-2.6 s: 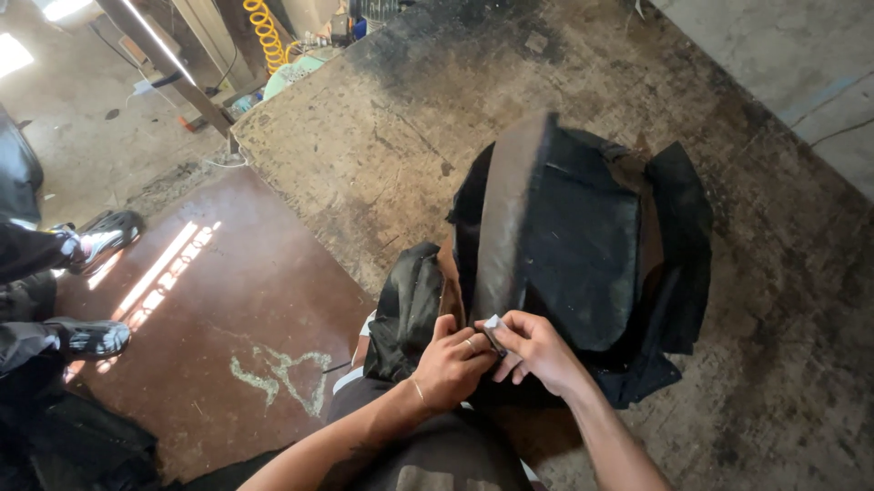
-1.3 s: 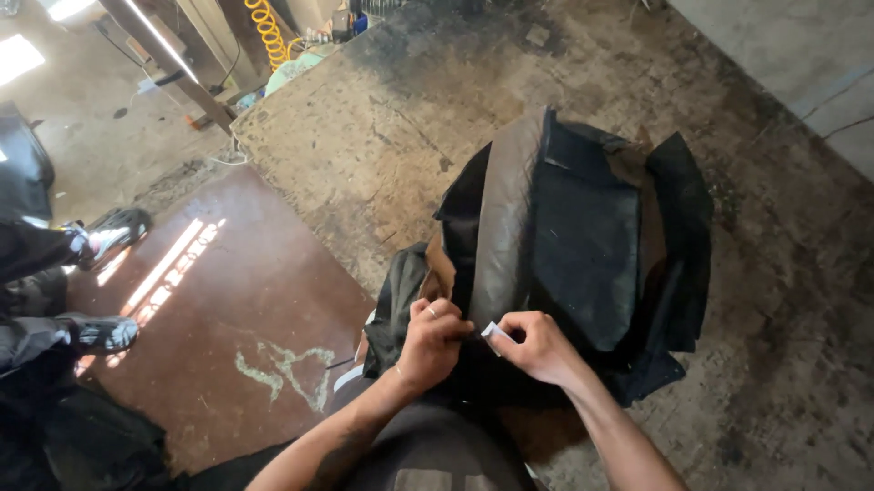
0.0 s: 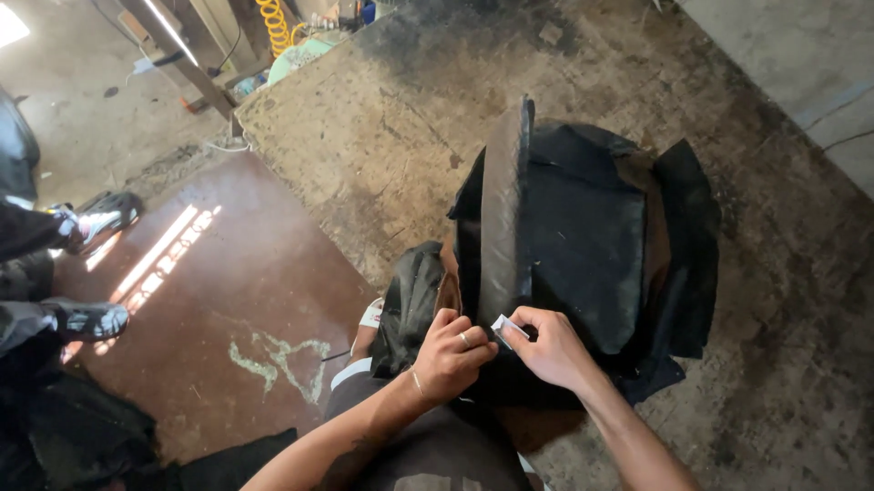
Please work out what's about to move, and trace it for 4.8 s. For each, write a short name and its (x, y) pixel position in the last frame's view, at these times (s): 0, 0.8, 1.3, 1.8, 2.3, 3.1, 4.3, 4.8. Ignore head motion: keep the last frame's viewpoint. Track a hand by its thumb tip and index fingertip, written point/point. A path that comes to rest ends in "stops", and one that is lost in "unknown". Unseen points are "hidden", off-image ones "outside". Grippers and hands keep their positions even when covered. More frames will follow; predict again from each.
black vinyl seat cover: (571, 259) (574, 267) (565, 271) (527, 268) (841, 55) (625, 254) (654, 264) (657, 258)
razor blade in white paper: (505, 327) (506, 341) (581, 251) (613, 316) (739, 306) (567, 398) (601, 398) (599, 393)
left hand: (489, 339)/(492, 352) (484, 339)/(487, 343) (456, 319)/(457, 309) (378, 265)/(378, 261) outside (555, 377)/(567, 373) (612, 382)/(598, 392) (607, 379)/(591, 395)
right hand: (505, 328)/(513, 345) (505, 345)/(511, 353) (575, 260)/(574, 262) (611, 311)/(610, 315) (732, 313)/(736, 314) (567, 402)/(567, 403) (602, 399)/(594, 405) (596, 395)/(590, 399)

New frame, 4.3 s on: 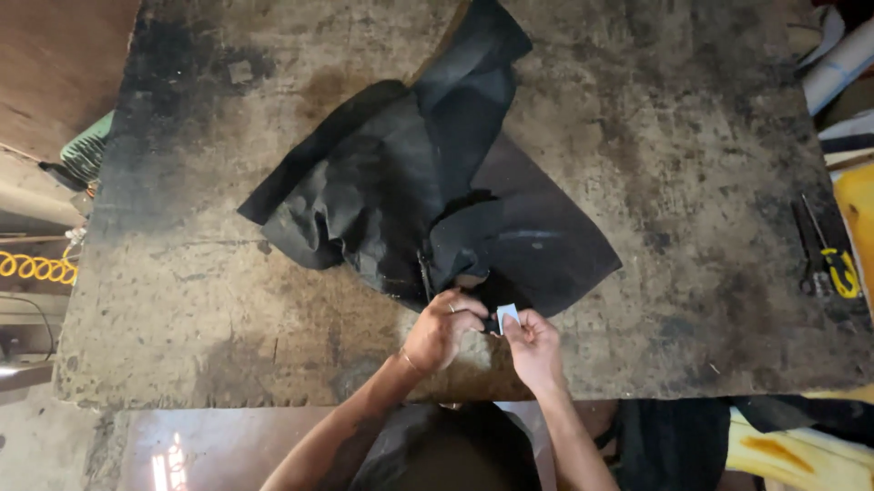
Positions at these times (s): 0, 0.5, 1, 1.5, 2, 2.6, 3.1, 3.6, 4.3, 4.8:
black vinyl seat cover: (437, 191) (431, 187) (433, 190) (435, 189) (437, 183) (435, 174) (433, 182) (431, 182) (376, 231) (396, 233)
razor blade in white paper: (508, 318) (497, 322) (494, 319) (512, 305) (518, 288) (524, 298) (532, 315) (567, 300) (497, 357) (485, 375)
left hand: (480, 317)/(484, 330) (474, 319)/(481, 338) (466, 313)/(476, 331) (481, 329)/(482, 306) (488, 279)/(474, 285) (489, 290)/(494, 282) (478, 277)/(498, 263) (336, 216)/(322, 226) (474, 342)/(492, 303) (476, 300)/(478, 280)
right hand: (510, 318)/(508, 329) (496, 325)/(494, 334) (494, 324)/(495, 331) (507, 303)/(505, 313) (516, 284)/(515, 292) (522, 297)/(521, 306) (533, 315)/(530, 319) (564, 302)/(567, 302) (499, 356)/(493, 359) (486, 374)/(478, 375)

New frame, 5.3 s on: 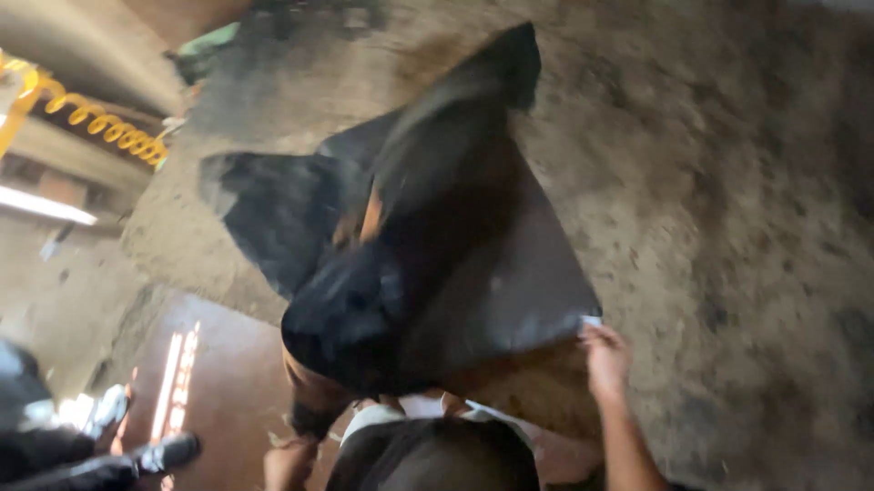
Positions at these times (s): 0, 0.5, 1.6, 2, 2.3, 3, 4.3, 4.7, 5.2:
black vinyl seat cover: (417, 252) (397, 242) (441, 208) (462, 240) (448, 180) (460, 179) (211, 87) (331, 206) (310, 234)
razor blade in white paper: (590, 323) (544, 255) (580, 363) (738, 293) outside outside (546, 230) (505, 328) (460, 283)
left hand: (315, 436)/(312, 441) (385, 254)/(347, 213) (487, 183)/(519, 67) outside/(330, 14) outside (213, 145)/outside (485, 155)/(484, 153) (457, 279)/(460, 264) (440, 290)/(438, 288)
right hand: (583, 327)/(585, 324) (537, 251)/(545, 248) (619, 329)/(630, 332) (741, 305)/(751, 302) (851, 142)/(867, 145) outside (569, 222)/(571, 232) (492, 332)/(497, 338) (455, 281)/(452, 292)

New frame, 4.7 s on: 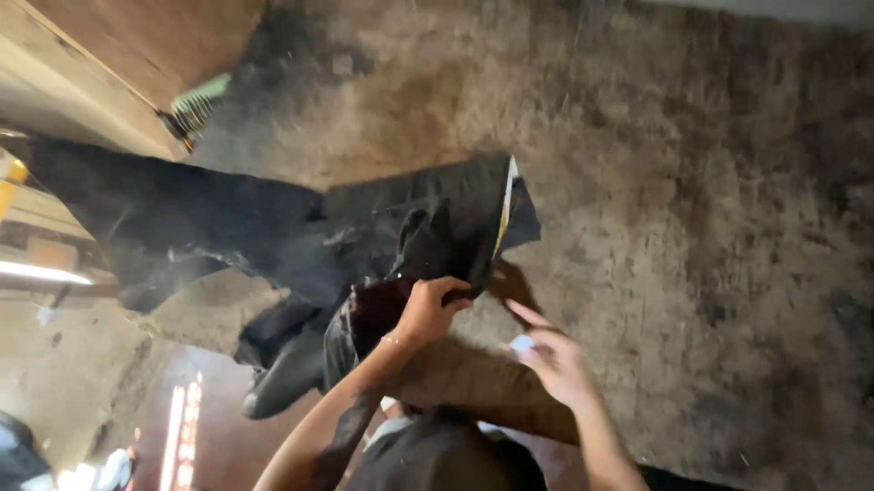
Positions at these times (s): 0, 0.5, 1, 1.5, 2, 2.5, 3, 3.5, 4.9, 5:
black vinyl seat cover: (341, 245) (326, 275) (310, 278) (310, 282) (309, 280) (307, 280) (304, 284) (308, 281) (295, 283) (295, 283)
razor blade in white paper: (522, 345) (474, 306) (468, 308) (451, 318) (443, 318) (448, 316) (464, 303) (442, 296) (451, 283) (450, 282)
left hand: (468, 303)/(469, 287) (456, 315)/(453, 313) (445, 318)/(446, 312) (429, 324)/(428, 319) (422, 317)/(426, 315) (424, 315)/(422, 317) (405, 339)/(410, 341) (435, 329)/(424, 307) (421, 285)/(418, 290) (431, 291)/(428, 295)
right hand: (510, 350)/(515, 355) (469, 305)/(467, 316) (468, 309)/(469, 317) (450, 315)/(452, 325) (441, 319)/(444, 329) (446, 315)/(449, 327) (463, 302)/(455, 315) (440, 294)/(438, 306) (448, 283)/(449, 294) (443, 284)/(444, 298)

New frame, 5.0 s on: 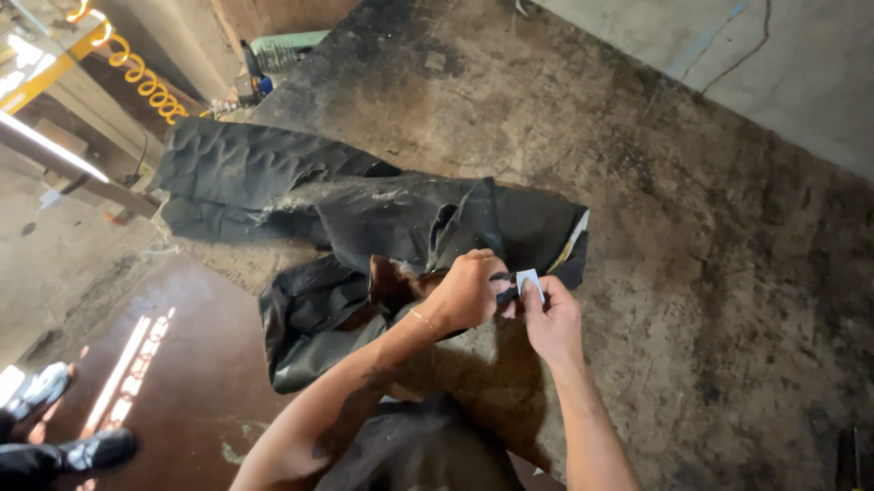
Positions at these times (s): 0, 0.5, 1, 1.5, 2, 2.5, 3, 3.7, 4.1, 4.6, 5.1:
black vinyl seat cover: (382, 239) (382, 235) (379, 232) (373, 230) (373, 228) stops
razor blade in white paper: (530, 284) (528, 284) (529, 291) (516, 284) (514, 289) (506, 274) (537, 268) (529, 256) (518, 260) (516, 257) (512, 256)
left hand: (509, 287)/(505, 289) (494, 272)/(494, 270) (489, 263)/(484, 254) (496, 293)/(492, 287) (465, 256)/(460, 257) (484, 274)/(479, 272) (475, 301)/(506, 262) (505, 259)/(498, 260) (485, 247)/(483, 249) stops
right hand: (522, 283)/(518, 297) (528, 287)/(524, 294) (528, 290)/(524, 294) (508, 284)/(505, 291) (513, 286)/(512, 293) (508, 272)/(508, 281) (537, 268)/(528, 283) (528, 254)/(526, 267) (515, 259)/(514, 268) stops

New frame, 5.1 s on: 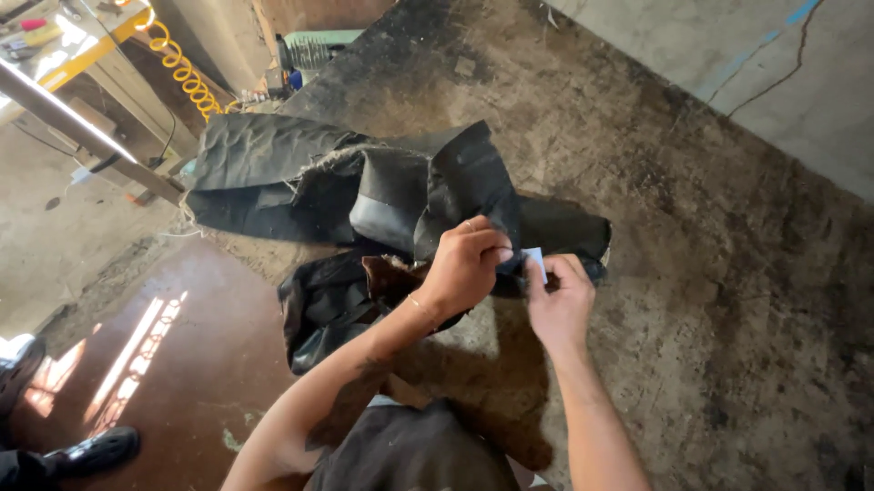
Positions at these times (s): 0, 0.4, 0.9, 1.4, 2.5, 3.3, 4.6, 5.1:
black vinyl seat cover: (403, 221) (404, 218) (461, 183) (450, 226) (444, 277) (442, 272) (440, 272) (434, 275)
razor blade in white paper: (534, 263) (558, 259) (765, 1) (785, 253) (623, 311) (606, 303) (592, 289) (593, 311)
left hand: (509, 246)/(507, 249) (481, 264)/(498, 227) (593, 42)/outside (647, 196)/(649, 200) (588, 284)/(577, 279) (582, 270)/(572, 269) (588, 281)/(591, 276) (571, 309)/(579, 268)
right hand: (534, 265)/(533, 273) (554, 262)/(549, 279) (758, 37)/(750, 67) (835, 238)/(841, 251) (615, 313)/(608, 330) (609, 307)/(606, 323) (583, 289)/(581, 293) (587, 314)/(580, 306)

